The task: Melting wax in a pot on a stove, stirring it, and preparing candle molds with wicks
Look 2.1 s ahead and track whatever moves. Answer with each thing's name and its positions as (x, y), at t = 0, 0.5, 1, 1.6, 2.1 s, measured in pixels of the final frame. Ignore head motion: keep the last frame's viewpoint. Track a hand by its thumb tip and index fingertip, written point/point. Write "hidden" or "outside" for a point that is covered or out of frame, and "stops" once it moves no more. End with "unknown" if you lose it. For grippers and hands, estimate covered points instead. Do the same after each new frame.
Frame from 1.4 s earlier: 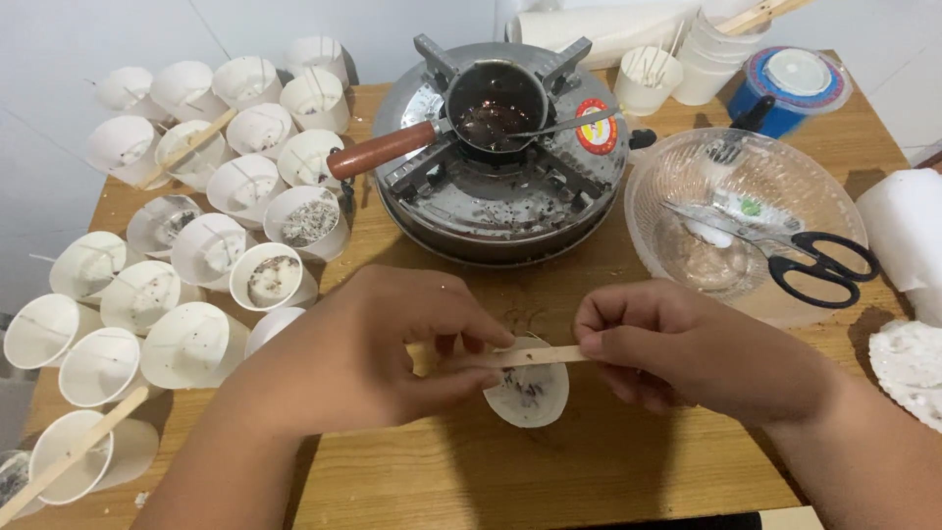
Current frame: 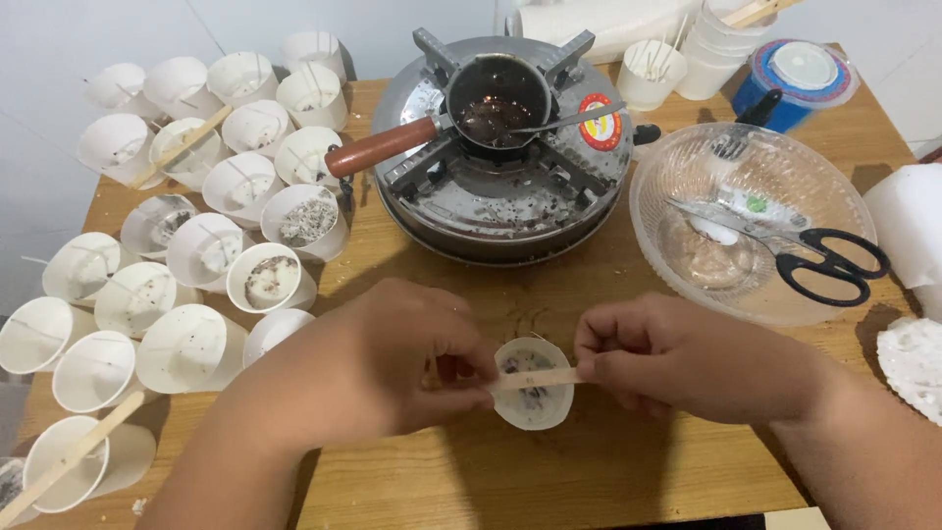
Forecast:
left hand: (498, 403)/(489, 393) (504, 424)/(498, 374) (509, 452)/(513, 356) (528, 433)/(495, 329) (399, 176)/(374, 160)
right hand: (574, 371)/(593, 389) (574, 362)/(579, 367) (590, 449)/(552, 325) (634, 453)/(562, 287) (624, 470)/(609, 297)

